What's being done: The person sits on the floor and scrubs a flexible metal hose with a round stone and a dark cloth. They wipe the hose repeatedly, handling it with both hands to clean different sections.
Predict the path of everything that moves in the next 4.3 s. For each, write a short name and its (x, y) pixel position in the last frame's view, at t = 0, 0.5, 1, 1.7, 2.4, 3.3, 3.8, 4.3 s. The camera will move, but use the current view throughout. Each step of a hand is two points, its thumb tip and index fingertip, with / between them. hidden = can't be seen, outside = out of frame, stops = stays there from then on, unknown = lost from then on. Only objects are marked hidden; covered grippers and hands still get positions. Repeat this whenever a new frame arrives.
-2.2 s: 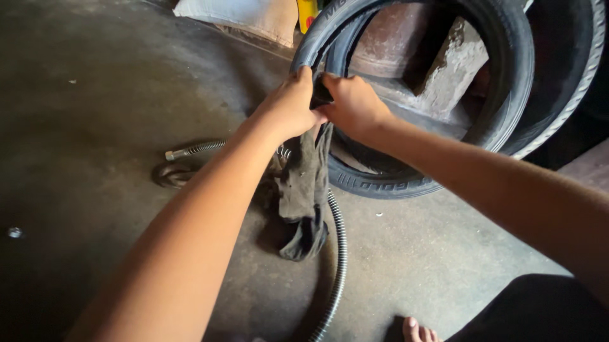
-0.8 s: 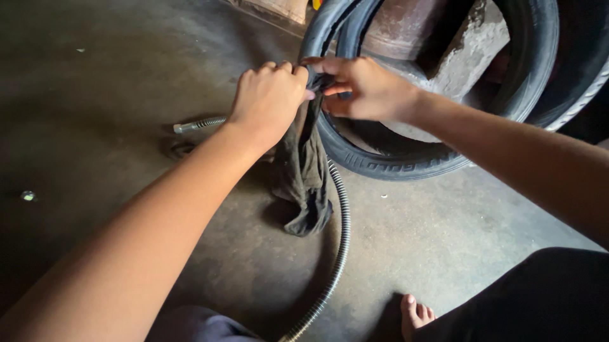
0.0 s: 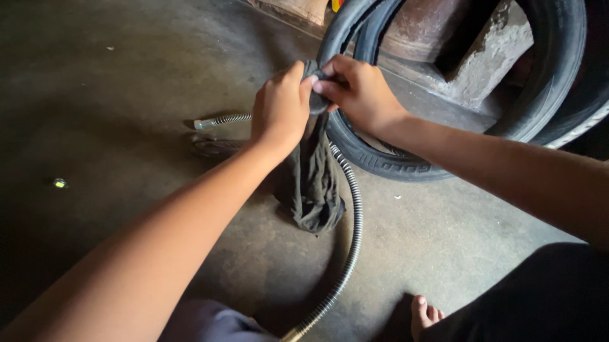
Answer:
dark cloth rag: (313, 166) (319, 171) (322, 169) (347, 139) (341, 155) (361, 155) (348, 133) (348, 90)
flexible ribbed metal hose: (355, 195) (355, 195) (355, 195) (355, 195) (355, 195) (355, 195) (366, 201) (370, 141)
metal bar with flattened end: (318, 93) hidden hidden hidden outside (6, 216) stops
left hand: (312, 77)/(301, 81) (303, 59)/(294, 71) (332, 64)/(307, 47) (380, 217)/(406, 200) outside (314, 274)/(297, 250) (339, 295)/(322, 278) (316, 140)/(313, 127)
right hand: (318, 86)/(320, 84) (318, 81)/(314, 79) (329, 87)/(322, 75) (363, 101)/(364, 93) (360, 109)/(366, 104) (386, 98)/(392, 91) (373, 1)/outside outside

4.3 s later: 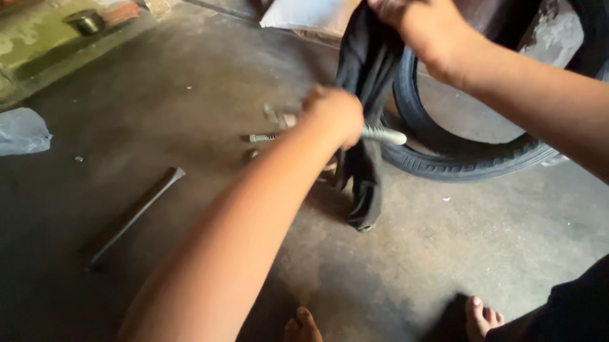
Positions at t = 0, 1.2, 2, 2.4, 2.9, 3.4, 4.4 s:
dark cloth rag: (366, 95) (365, 88) (366, 93) (356, 103) (344, 112) (340, 89) (345, 96)
flexible ribbed metal hose: (383, 135) (402, 81) (415, 96) (406, 107) (414, 114) (409, 102) (406, 97)
left hand: (342, 140)/(340, 129) outside outside outside outside outside outside
right hand: (365, 4)/(362, 13) outside (385, 16)/(393, 9) (354, 16)/outside (339, 22)/outside outside (335, 16)/(340, 10)

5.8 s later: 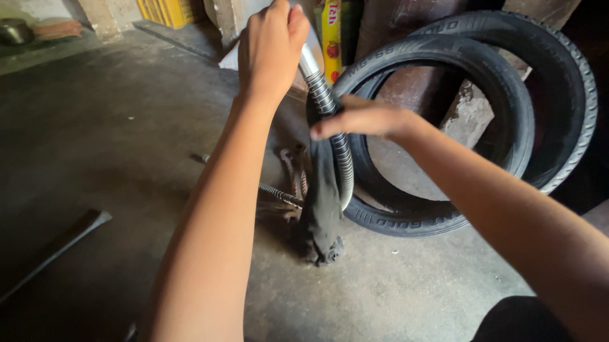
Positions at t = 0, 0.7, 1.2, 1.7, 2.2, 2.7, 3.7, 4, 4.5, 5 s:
dark cloth rag: (322, 185) (297, 172) (312, 188) (316, 217) (294, 192) (310, 218) (328, 236) (341, 212) (321, 206) (313, 238)
flexible ribbed metal hose: (346, 181) (335, 185) (346, 177) (339, 183) (318, 171) (326, 117) (336, 139) (364, 92) (341, 80) (331, 123)
left hand: (299, 6)/(292, 13) (256, 13)/(253, 31) (318, 5)/(309, 25) outside/(278, 19) (320, 1)/(314, 27) outside outside outside outside/(349, 25) (342, 5)/(338, 31)
right hand: (315, 127)/(319, 124) (321, 129)/(296, 90) (307, 111)/(310, 109) (299, 130)/(320, 117) (284, 102)/(296, 85) (302, 141)/(316, 139) (311, 175)/(322, 163) (337, 130)/(349, 121) (316, 103)/(321, 96) (306, 183)/(317, 177)

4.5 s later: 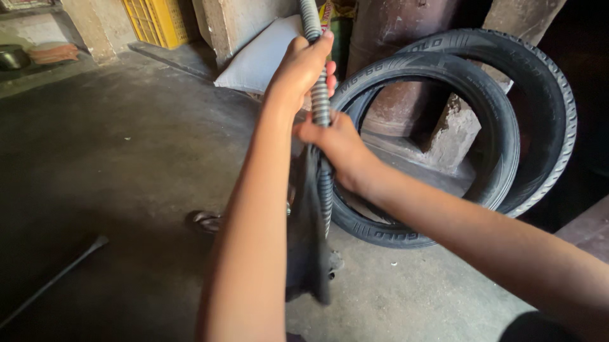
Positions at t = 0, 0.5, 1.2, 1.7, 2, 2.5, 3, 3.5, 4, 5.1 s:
dark cloth rag: (306, 228) (300, 259) (297, 228) (308, 256) (310, 260) (305, 238) (294, 244) (289, 270) (304, 261) (318, 244)
flexible ribbed metal hose: (321, 105) (314, 145) (313, 135) (323, 153) (317, 154) (323, 129) (319, 137) (302, 140) (317, 137) (334, 116)
left hand: (330, 28)/(327, 52) (318, 34)/(316, 58) (313, 68)/(310, 85) (319, 73)/(312, 84) (311, 68)/(308, 80) (324, 84)/(322, 89) (321, 74)/(322, 87) (295, 51)/(297, 63) (327, 86)/(322, 93) (325, 72)/(333, 88)
right hand: (297, 128)/(302, 121) (292, 204)/(303, 198) (287, 147)/(285, 137) (299, 187)/(303, 184) (300, 208)/(312, 203) (304, 142)/(309, 128) (300, 181)/(302, 181) (294, 241)/(303, 234) (301, 173)/(303, 167) (316, 136)/(314, 135)

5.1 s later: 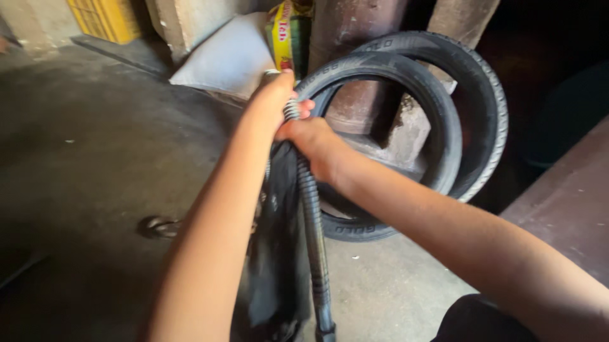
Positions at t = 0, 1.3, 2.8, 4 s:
dark cloth rag: (278, 242) (276, 271) (279, 251) (273, 242)
flexible ribbed metal hose: (293, 114) (248, 129) (262, 134) (227, 68)
left hand: (283, 69)/(292, 86) (218, 70)/(223, 77) (262, 93)/(255, 94) (266, 95)/(250, 104)
right hand: (274, 135)/(272, 134) (261, 190)/(261, 185) (260, 171)/(259, 164) (259, 163)/(259, 155)

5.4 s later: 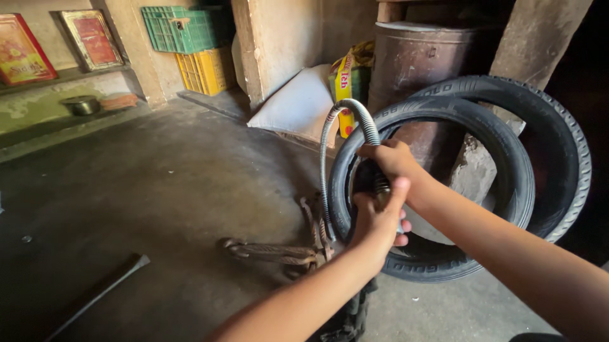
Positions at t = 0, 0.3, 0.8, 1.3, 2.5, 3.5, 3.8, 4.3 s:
dark cloth rag: (350, 309) (359, 251) (325, 264) (357, 167) (327, 246) (336, 253) (323, 250) (314, 256)
flexible ribbed metal hose: (354, 106) (350, 127) (326, 127) (313, 130) (314, 143) (316, 151) (293, 167) (303, 165)
left hand: (405, 182)/(399, 203) (408, 231)/(402, 238) (373, 219)/(376, 230) (383, 228)/(379, 234) (374, 236)/(369, 249) (406, 288)/(405, 290) (406, 250)/(403, 248) (376, 239)/(356, 234)
right hand: (364, 149)/(368, 150) (371, 145)/(369, 154) (344, 181)/(352, 162) (317, 84)/(323, 72) (330, 207)/(351, 209) (333, 191)/(338, 195) (318, 194)/(331, 203) (314, 192)/(319, 199)

